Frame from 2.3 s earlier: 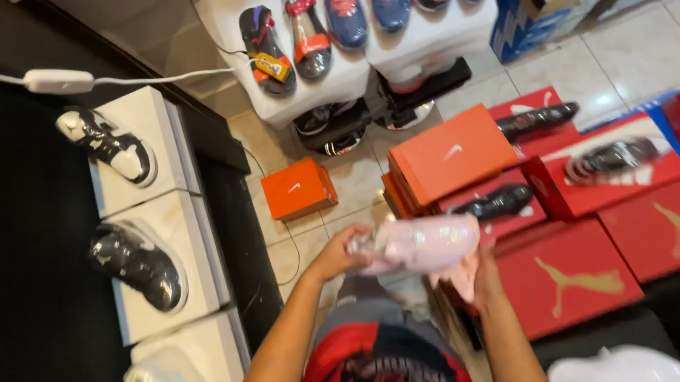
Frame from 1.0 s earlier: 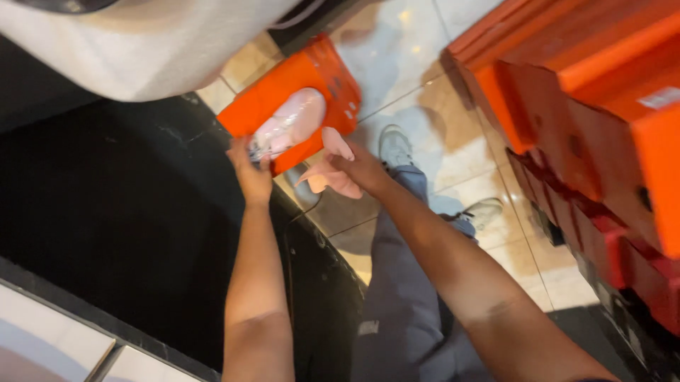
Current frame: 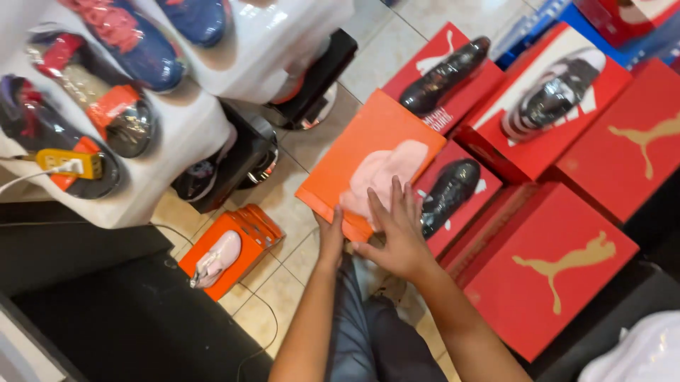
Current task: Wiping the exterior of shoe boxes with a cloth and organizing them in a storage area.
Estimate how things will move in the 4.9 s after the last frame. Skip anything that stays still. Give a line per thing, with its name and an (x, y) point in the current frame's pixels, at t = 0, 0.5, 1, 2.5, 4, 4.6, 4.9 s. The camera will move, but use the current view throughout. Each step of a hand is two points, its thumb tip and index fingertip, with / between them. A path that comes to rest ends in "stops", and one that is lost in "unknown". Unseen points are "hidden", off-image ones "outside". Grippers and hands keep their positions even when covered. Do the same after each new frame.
pink cloth: (382, 175) (375, 151) (341, 153) (366, 184) (336, 237) (327, 251) (335, 266)
orange Nike shoe box: (372, 164) (356, 147) (350, 135) (394, 149) (352, 154) (353, 150) (381, 171)
left hand: (338, 201)/(311, 199) (325, 189)/(310, 194) (338, 189)/(318, 198) (337, 193)/(315, 192) (349, 243)/(337, 226) (325, 244)/(318, 234) (329, 285)/(348, 270)
right hand: (353, 247)/(370, 191) (362, 182)/(371, 142) (322, 150)/(341, 153) (356, 218)/(355, 186) (376, 152)/(403, 112) (382, 156)/(412, 120) (522, 188)/(515, 169)

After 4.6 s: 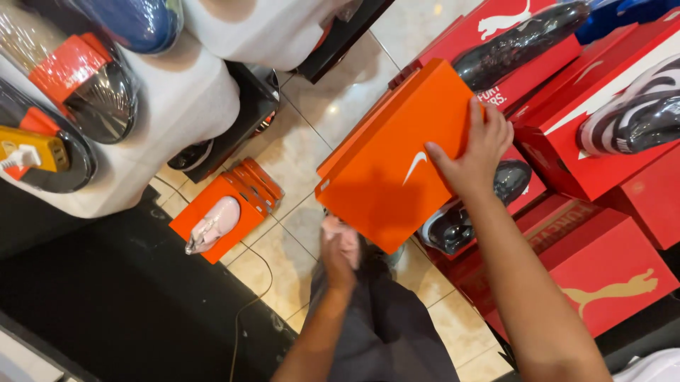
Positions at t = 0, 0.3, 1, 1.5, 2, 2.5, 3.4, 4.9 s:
pink cloth: (342, 239) (360, 288) (549, 199) (542, 242) (374, 193) (383, 198) (409, 177) (398, 187)
orange Nike shoe box: (404, 157) (421, 177) (461, 196) (461, 202) (459, 205) (450, 194) (468, 192) (451, 156)
left hand: (341, 233)/(333, 218) (353, 313)/(375, 292) (545, 234)/(562, 207) (539, 273)/(565, 257) (373, 154)/(366, 182) (397, 184)/(390, 146) (432, 161)/(418, 135) (410, 166)/(380, 150)
right hand: (424, 143)/(472, 98) (605, 212)/(596, 180) (561, 309)/(533, 283) (570, 305)/(536, 278) (568, 301)/(536, 276) (577, 285)/(545, 261) (560, 279)/(615, 269) (421, 126)/(425, 99)

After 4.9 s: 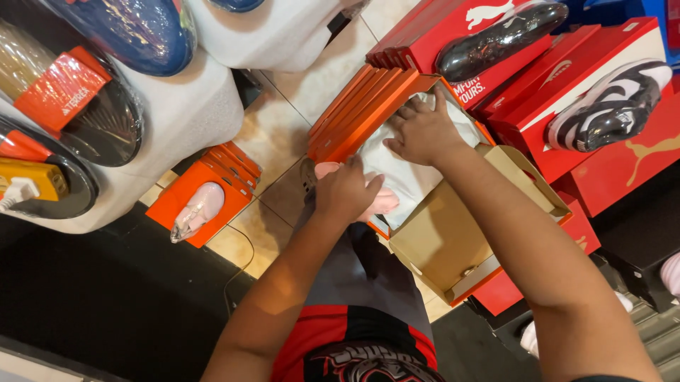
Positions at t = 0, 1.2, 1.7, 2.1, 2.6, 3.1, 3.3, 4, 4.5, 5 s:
pink cloth: (370, 196) (349, 202) (330, 231) (310, 217) (345, 240) (295, 274) (239, 322) (243, 277) (232, 260) (225, 260)
orange Nike shoe box: (414, 170) (412, 173) (419, 166) (406, 160) (404, 154) (354, 211) (292, 268) (261, 246) (252, 237) (247, 239)
left hand: (380, 180)/(353, 162) (341, 182)/(340, 172) (331, 217)/(324, 178) (295, 200)/(308, 188) (349, 199)/(338, 189) (274, 240)/(281, 222) (210, 295)/(215, 283) (237, 261)/(239, 263) (225, 246)/(227, 245) (219, 246)/(219, 245)
right hand: (389, 144)/(392, 117) (415, 153)/(418, 133) (492, 258)/(524, 247) (391, 235)/(398, 200) (458, 115)/(500, 86) (389, 233)/(421, 191) (324, 299)/(349, 260) (279, 243)/(285, 228) (273, 230)/(274, 218) (270, 231)/(273, 219)

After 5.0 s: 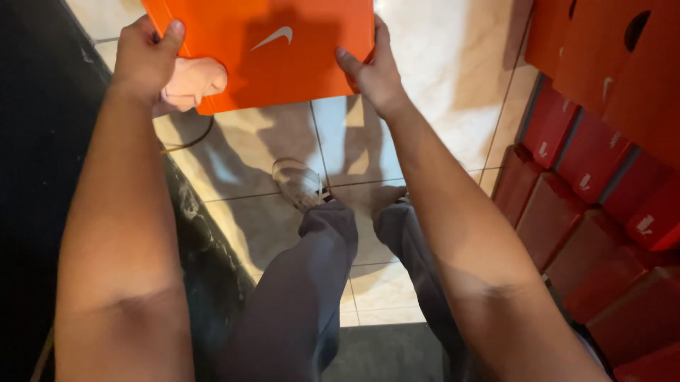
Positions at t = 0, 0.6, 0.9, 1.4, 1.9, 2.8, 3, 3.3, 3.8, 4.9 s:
pink cloth: (191, 83) (459, 264) hidden hidden hidden hidden hidden hidden hidden hidden
orange Nike shoe box: (266, 45) outside stops
left hand: (175, 29)/(178, 26) (428, 282)/(450, 262) unknown
right hand: (343, 53)/(363, 14) (446, 288)/(482, 234) unknown

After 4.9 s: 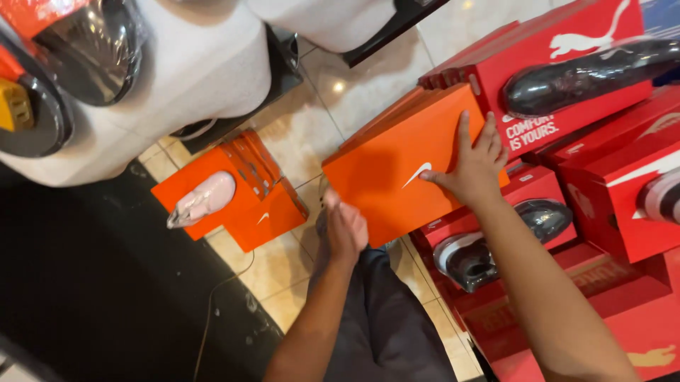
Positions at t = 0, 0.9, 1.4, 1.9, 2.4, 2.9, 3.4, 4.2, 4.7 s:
pink cloth: (348, 221) (353, 233) (410, 271) (444, 307) (392, 261) (391, 197) (506, 236) (546, 286) (494, 252)
orange Nike shoe box: (414, 168) (420, 169) (445, 196) (493, 202) (468, 205) (480, 204) (472, 195) (471, 207) (466, 199)
left hand: (335, 201)/(345, 191) (342, 220)/(332, 196) (396, 282)/(425, 257) (495, 365)/(465, 349) (437, 283)/(431, 274) (392, 201)/(390, 177) (503, 259)/(512, 257) (544, 331)/(576, 324) (489, 271)/(513, 252)
right hand: (420, 177)/(464, 113) (458, 167)/(520, 132) (611, 279)/(613, 248) (617, 299)/(636, 275) (576, 287)/(586, 262) (585, 290)/(596, 275) (617, 308)/(627, 301) (639, 309)/(642, 311) (648, 316)/(649, 316)

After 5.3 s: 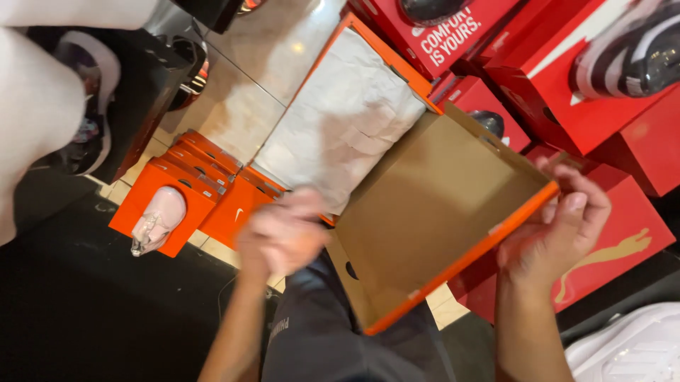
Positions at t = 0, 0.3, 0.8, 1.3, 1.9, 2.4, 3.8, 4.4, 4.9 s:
pink cloth: (289, 231) (291, 257) (313, 220) (233, 290) (229, 338) (203, 353) (307, 133) (316, 73) (283, 53)
orange Nike shoe box: (356, 143) (342, 137) (353, 139) (287, 189) (236, 287) (205, 305) (219, 250) stops
orange Nike shoe box: hidden hidden hidden (311, 104) (311, 104) (311, 104) (290, 157) (282, 127) (272, 130)
left hand: (292, 232)/(300, 217) (283, 236)/(284, 227) (294, 186)/(296, 185) (213, 263)/(227, 261) (226, 324)/(234, 323) (193, 341)/(199, 343) (280, 169)/(250, 173) (281, 163)/(259, 166) (281, 167)/(265, 165)
right hand: (577, 195)/(574, 186) (408, 115)/(420, 74) (385, 86)/(397, 59) (315, 166)/(330, 147) (229, 271)/(242, 251) (215, 277)/(222, 263) (289, 161)/(316, 121) (296, 95)/(302, 67) (273, 83)/(269, 60)

